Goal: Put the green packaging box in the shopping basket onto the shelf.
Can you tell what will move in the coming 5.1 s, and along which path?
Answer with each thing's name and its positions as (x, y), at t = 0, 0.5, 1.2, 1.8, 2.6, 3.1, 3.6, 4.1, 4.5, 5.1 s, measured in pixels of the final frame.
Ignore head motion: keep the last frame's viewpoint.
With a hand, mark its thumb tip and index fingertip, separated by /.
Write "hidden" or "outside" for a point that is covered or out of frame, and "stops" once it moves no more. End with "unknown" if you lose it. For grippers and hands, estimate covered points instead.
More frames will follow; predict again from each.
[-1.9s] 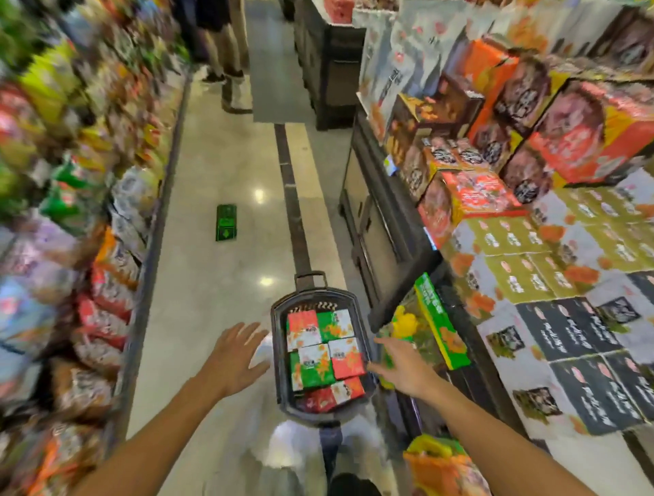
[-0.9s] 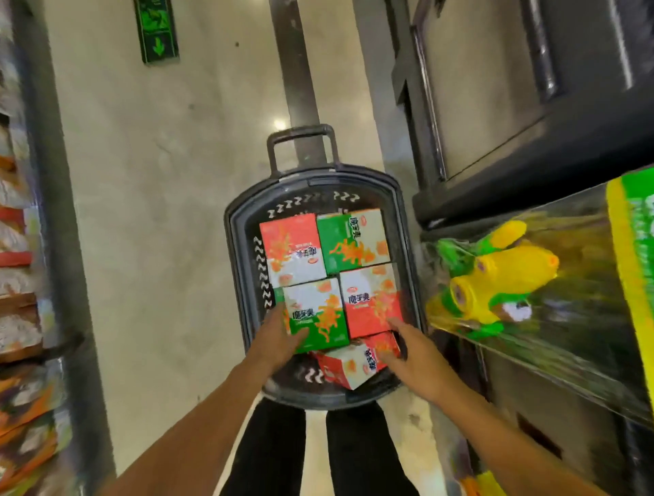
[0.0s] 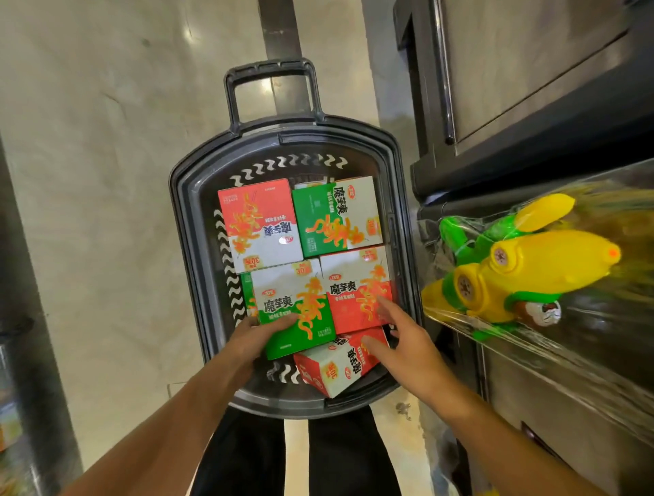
green and white snack box: (293, 308) (249, 309) (222, 263) (221, 267) hidden hidden hidden hidden hidden hidden
green and white snack box: (337, 215) (334, 216) (323, 222) (327, 220) hidden hidden hidden hidden hidden hidden
left hand: (301, 320)/(282, 319) (258, 326)/(218, 310) (223, 274)/(190, 272) (225, 276)/(189, 273) unknown
right hand: (367, 339)/(377, 295) (345, 240)/(355, 183) (341, 241)/(343, 186) (330, 262)/(360, 210) unknown

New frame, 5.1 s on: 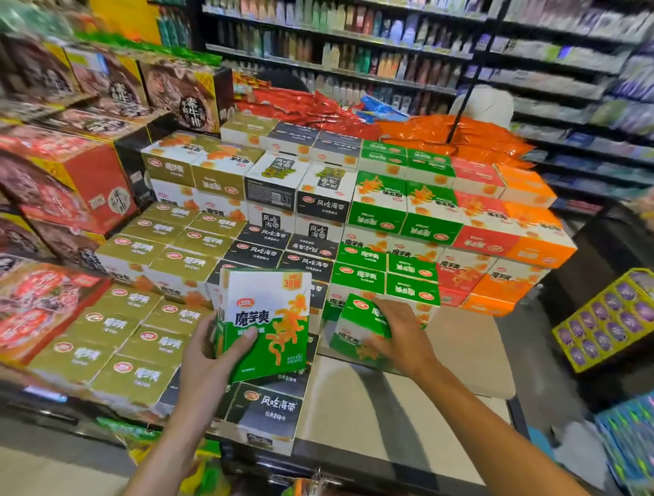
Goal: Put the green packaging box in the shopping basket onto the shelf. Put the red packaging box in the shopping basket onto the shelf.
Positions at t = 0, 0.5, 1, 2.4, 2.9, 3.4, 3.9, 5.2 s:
green and white snack box: (265, 323) (284, 325) (296, 324) (423, 336) (405, 325) (407, 331) (407, 331) hidden
green and white snack box: (364, 329) (366, 327) (353, 318) (347, 317) (347, 317) (347, 317) (347, 317) hidden
left hand: (250, 334)/(226, 306) (274, 333)/(246, 307) (289, 333)/(261, 307) (383, 316)/(378, 295) (384, 316)/(380, 291) (379, 325)/(379, 301) outside outside
right hand: (363, 342)/(373, 299) (371, 334)/(378, 338) (378, 320)/(394, 320) (426, 357)/(449, 335) (412, 341)/(419, 330) (445, 367)/(442, 360) outside outside

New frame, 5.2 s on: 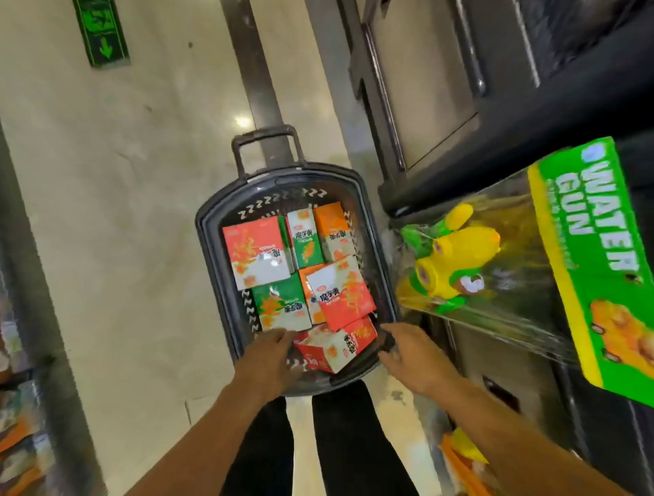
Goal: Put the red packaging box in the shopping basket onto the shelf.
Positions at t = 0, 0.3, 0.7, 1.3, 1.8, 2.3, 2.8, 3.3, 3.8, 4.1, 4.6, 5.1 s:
red and white snack box: (336, 344) (336, 344) (343, 341) (290, 314) (295, 301) (273, 308) (272, 310) (272, 302) (236, 278) outside hidden hidden
red and white snack box: (340, 292) (340, 292) (340, 292) (341, 286) (336, 287) (328, 290) (330, 294) (337, 290) (388, 274) (513, 321) hidden hidden
left hand: (305, 363)/(296, 331) (339, 382)/(319, 330) (333, 368)/(323, 332) (293, 333)/(278, 295) (302, 317)/(273, 275) (281, 328)/(247, 303) (275, 340)/(250, 309) (283, 324)/(249, 306) (241, 318)/(180, 293) outside unknown
right hand: (381, 352)/(380, 327) (362, 337)/(362, 316) (364, 328)/(365, 304) (344, 309)/(362, 279) (326, 312)/(363, 279) (320, 299)/(350, 285) (316, 298)/(343, 292) (327, 304)/(351, 287) (376, 320)/(420, 270) outside/(620, 345) unknown

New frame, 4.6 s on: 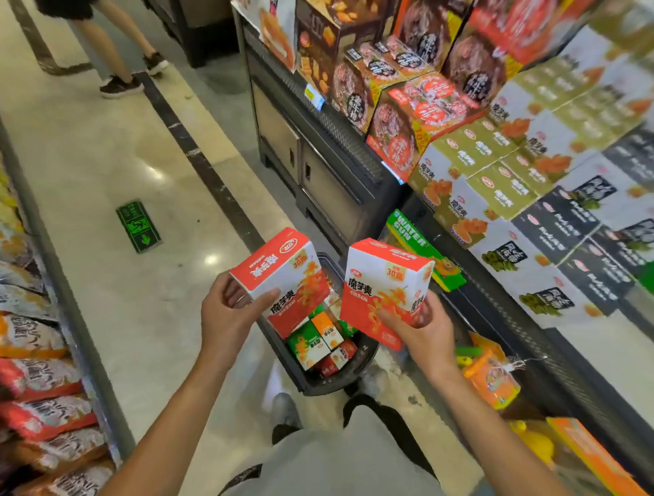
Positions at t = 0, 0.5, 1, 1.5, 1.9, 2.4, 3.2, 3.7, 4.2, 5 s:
red and white snack box: (282, 281) (448, 323) outside outside outside outside outside outside outside outside
red and white snack box: (386, 292) (614, 411) outside outside outside outside outside outside outside outside
left hand: (276, 292)/(252, 274) (458, 349)/(435, 312) outside outside outside outside outside outside outside outside
right hand: (381, 316)/(403, 289) (587, 430)/(634, 410) outside outside outside outside outside outside outside outside

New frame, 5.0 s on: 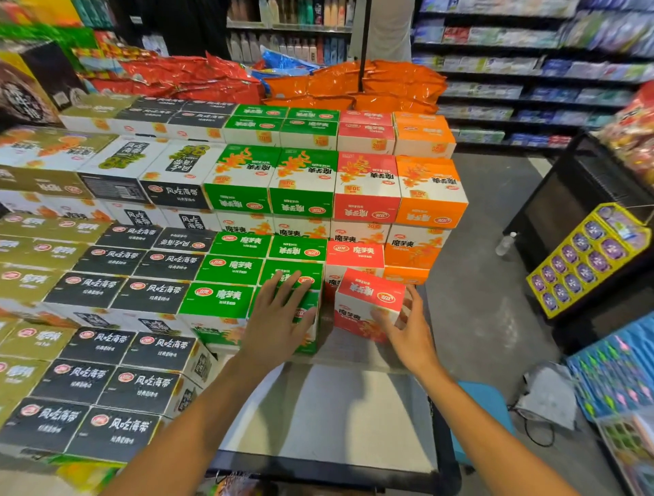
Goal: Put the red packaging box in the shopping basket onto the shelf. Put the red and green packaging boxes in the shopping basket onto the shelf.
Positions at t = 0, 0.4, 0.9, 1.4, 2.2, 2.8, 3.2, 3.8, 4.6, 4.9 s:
red and white snack box: (368, 305) (356, 293) (359, 298) stops
left hand: (312, 308)/(306, 285) (312, 311)/(305, 286) (296, 330)/(300, 300) outside outside outside outside outside outside outside
right hand: (373, 311)/(397, 285) (361, 291)/(368, 289) (362, 387)/(391, 351) outside outside outside outside outside outside outside

